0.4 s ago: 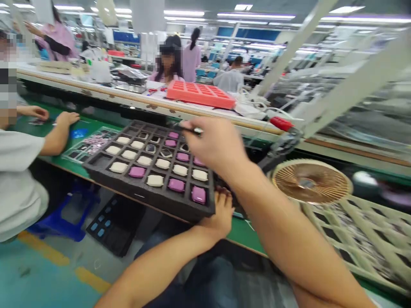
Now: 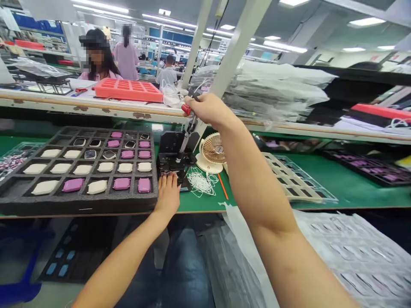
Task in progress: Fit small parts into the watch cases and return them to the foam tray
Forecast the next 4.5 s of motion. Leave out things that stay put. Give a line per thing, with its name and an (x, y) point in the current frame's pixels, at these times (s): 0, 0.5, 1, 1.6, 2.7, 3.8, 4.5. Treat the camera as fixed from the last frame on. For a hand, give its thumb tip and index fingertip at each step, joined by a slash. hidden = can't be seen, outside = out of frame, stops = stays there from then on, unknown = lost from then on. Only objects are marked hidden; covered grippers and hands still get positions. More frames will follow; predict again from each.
white watch case: (90, 155) (90, 155) (89, 151) (88, 146) (165, 233) (165, 234) (168, 237)
black tweezers: (195, 98) (219, 137) (230, 194) (213, 204) (196, 252) (196, 255) (199, 252)
red-handled press lever: (187, 109) (206, 129) (197, 146) stops
left hand: (178, 186)/(177, 174) (176, 206)/(185, 198) (94, 157)/(94, 153) (94, 145)/(91, 142) (172, 232)/(170, 226) (174, 236)/(171, 226) (168, 228)/(173, 225)
right hand: (187, 100)/(190, 110) (211, 125)/(204, 117) (214, 175)/(207, 178) (206, 196)/(197, 195) (176, 244)/(174, 238) (176, 246)/(175, 239) (180, 246)/(182, 241)

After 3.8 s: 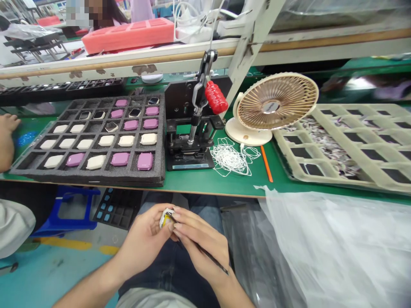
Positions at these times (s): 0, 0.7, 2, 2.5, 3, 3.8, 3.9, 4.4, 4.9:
white watch case: (167, 218) (171, 222) (191, 250) (171, 242) (209, 241) (211, 257) (210, 254) (204, 234) (206, 235)
black tweezers: (203, 251) (209, 248) (381, 170) (366, 130) (293, 232) (274, 251) (271, 253) (259, 265) (221, 271)
tiny watch component: hidden hidden hidden hidden (255, 230) (229, 240) (228, 238) (225, 245) hidden
left hand: (178, 222)/(178, 210) (171, 212)/(179, 209) (188, 241)/(194, 233) (168, 236)/(173, 228) (207, 238)/(215, 223) (212, 255)/(223, 244) (212, 251)/(222, 241) (202, 233)/(205, 219) (207, 247)/(198, 225)
right hand: (180, 233)/(174, 229) (187, 232)/(185, 231) (363, 171)/(358, 173) (330, 136)/(340, 141) (256, 219)/(251, 219) (230, 238)/(222, 238) (228, 237)/(219, 237) (225, 246)/(225, 248) (225, 262)/(217, 262)

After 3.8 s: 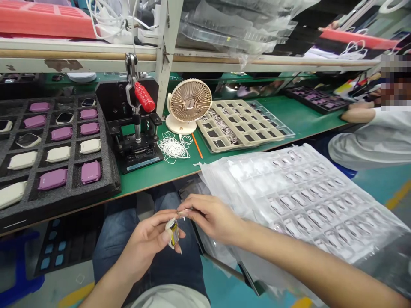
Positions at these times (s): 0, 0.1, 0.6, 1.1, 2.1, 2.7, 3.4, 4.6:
white watch case: (173, 233) (172, 231) (165, 217) (167, 217) (200, 239) (228, 250) (230, 253) (238, 254)
black tweezers: (208, 205) (207, 207) (202, 219) (182, 240) outside (302, 277) hidden hidden
left hand: (173, 231)/(179, 218) (172, 228)/(178, 216) (163, 218)/(164, 205) (169, 227)/(159, 213) (199, 237)/(201, 226) (226, 247)/(230, 244) (229, 251)/(232, 240) (241, 257)/(240, 239)
right hand: (183, 210)/(178, 214) (181, 210)/(177, 213) (180, 218)/(181, 220) (183, 231)/(178, 235) outside (291, 276)/(296, 272) (260, 285)/(262, 277) (251, 271)/(255, 265)

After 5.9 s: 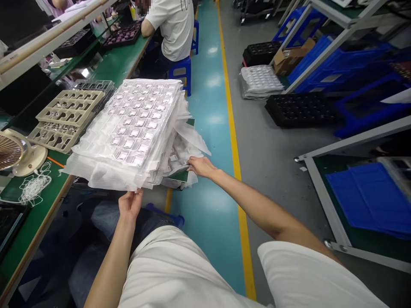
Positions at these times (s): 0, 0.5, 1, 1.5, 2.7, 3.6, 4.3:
white watch case: hidden hidden (136, 219) (86, 256) (34, 270) (38, 264) (23, 248)
black tweezers: hidden (178, 156) (189, 161) (105, 223) (46, 262) (54, 250) (28, 232)
white watch back cover: hidden hidden hidden (95, 236) (35, 266) (38, 262) (23, 248)
left hand: (134, 189)/(129, 180) (137, 194)/(134, 184) (133, 215)/(137, 207) (79, 257)/(96, 240) (36, 274)/(31, 264) (28, 267)/(28, 262) (30, 258)/(13, 247)
right hand: (187, 169)/(188, 165) (176, 161)/(177, 156) (183, 166)/(184, 165) (93, 237)/(96, 231) (48, 264)/(24, 274) (47, 263)/(46, 256) (11, 245)/(41, 242)

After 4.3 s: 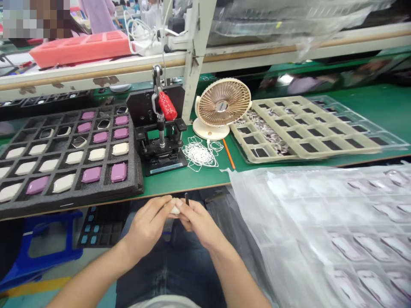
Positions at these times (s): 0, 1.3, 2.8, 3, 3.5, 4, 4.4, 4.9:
white watch case: (175, 208) (165, 171) hidden hidden hidden hidden hidden hidden
white watch case: (79, 141) (79, 141) (79, 141) (79, 141) (79, 141) (66, 145) (48, 149) (132, 211)
black tweezers: (187, 200) hidden (62, 103) outside (176, 109) (218, 168) (201, 189) (178, 216)
red-handled press lever: (167, 105) (167, 105) (167, 105) (152, 52) (165, 95) (167, 108) stops
white watch back cover: (175, 208) (165, 171) hidden hidden hidden hidden hidden hidden
left hand: (166, 215)/(178, 204) (161, 179)/(165, 167) unknown
right hand: (177, 199)/(182, 217) (169, 159)/(162, 151) (48, 105)/(64, 108) (119, 7)/(136, 18) (151, 88)/(148, 78) (228, 147)/(199, 157) (206, 180)/(187, 181) (164, 213)/(157, 202)

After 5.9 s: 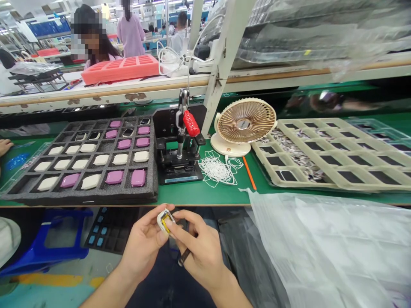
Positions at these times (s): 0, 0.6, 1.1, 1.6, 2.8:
white watch case: (166, 222) (165, 219) (170, 222) (169, 223) (179, 226)
black tweezers: (184, 256) (184, 232) (212, 223) (203, 254) (251, 186)
left hand: (167, 230)/(163, 205) (164, 219)/(166, 205) (172, 220)/(175, 211) (173, 221)/(174, 212) (181, 220)/(185, 218)
right hand: (179, 230)/(166, 222) (171, 228)/(171, 225) (210, 218)/(196, 209) (183, 240)/(177, 234) (235, 171)/(233, 172)

